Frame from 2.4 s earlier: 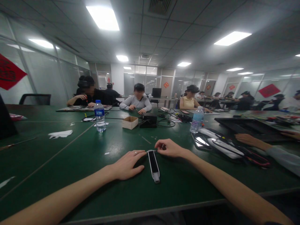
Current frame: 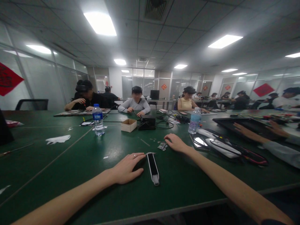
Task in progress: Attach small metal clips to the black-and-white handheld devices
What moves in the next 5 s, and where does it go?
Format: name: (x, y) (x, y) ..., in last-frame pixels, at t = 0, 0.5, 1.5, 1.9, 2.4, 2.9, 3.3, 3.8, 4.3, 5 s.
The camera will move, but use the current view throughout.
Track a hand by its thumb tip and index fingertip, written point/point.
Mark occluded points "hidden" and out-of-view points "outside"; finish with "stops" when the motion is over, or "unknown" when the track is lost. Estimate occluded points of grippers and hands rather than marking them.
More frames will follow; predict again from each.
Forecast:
right hand: (166, 140)/(164, 140) (166, 143)/(164, 144) (169, 145)/(169, 146) (160, 150)/(159, 149) (159, 154)/(157, 153) (158, 155)/(158, 154) (156, 156)/(156, 154) (164, 142)/(163, 143) (172, 146)/(171, 146) (158, 151)/(156, 151)

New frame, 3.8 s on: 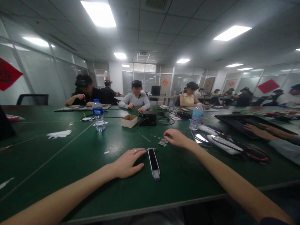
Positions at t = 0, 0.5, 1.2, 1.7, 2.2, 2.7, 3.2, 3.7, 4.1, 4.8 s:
cluster of small metal clips: (163, 142) (163, 142) (163, 142) (163, 142) (163, 142) (163, 142) (163, 142) (163, 142) (163, 143) (173, 136)
right hand: (165, 138)/(164, 138) (174, 142)/(172, 141) (159, 147)/(157, 147) (159, 149)/(156, 149) (158, 150)/(156, 149) (156, 150)/(155, 149) (155, 151)/(155, 150) (164, 138)/(164, 138) (163, 141)/(163, 142) (171, 136)/(171, 135)

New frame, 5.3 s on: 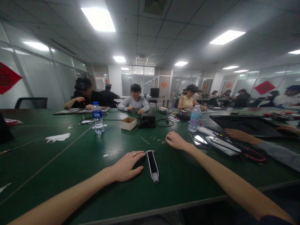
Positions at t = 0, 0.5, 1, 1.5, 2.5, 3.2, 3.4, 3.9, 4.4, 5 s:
left hand: (143, 168)/(147, 155) (143, 168)/(147, 155) (142, 168)/(147, 155) (143, 168)/(148, 154) (143, 168)/(148, 154) (143, 169)/(148, 154) (143, 169)/(148, 155) (143, 169)/(147, 155) (141, 164)/(145, 153) (141, 162)/(142, 158)
right hand: (166, 140)/(166, 142) (167, 142)/(167, 142) (164, 141)/(164, 142) (158, 148)/(157, 150) (154, 152)/(154, 150) (168, 142)/(165, 141) (166, 143)/(163, 142) (166, 142)/(166, 143) (160, 141)/(159, 143) (145, 156)/(145, 158)

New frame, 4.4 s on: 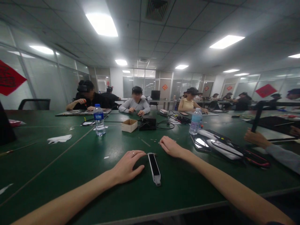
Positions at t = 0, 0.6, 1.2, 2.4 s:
left hand: (142, 166)/(146, 156) (142, 164)/(144, 161) (141, 158)/(143, 157) (142, 160)/(143, 159)
right hand: (160, 144)/(160, 146) (146, 158)/(146, 160) (154, 151)/(154, 152) (154, 160)/(153, 160)

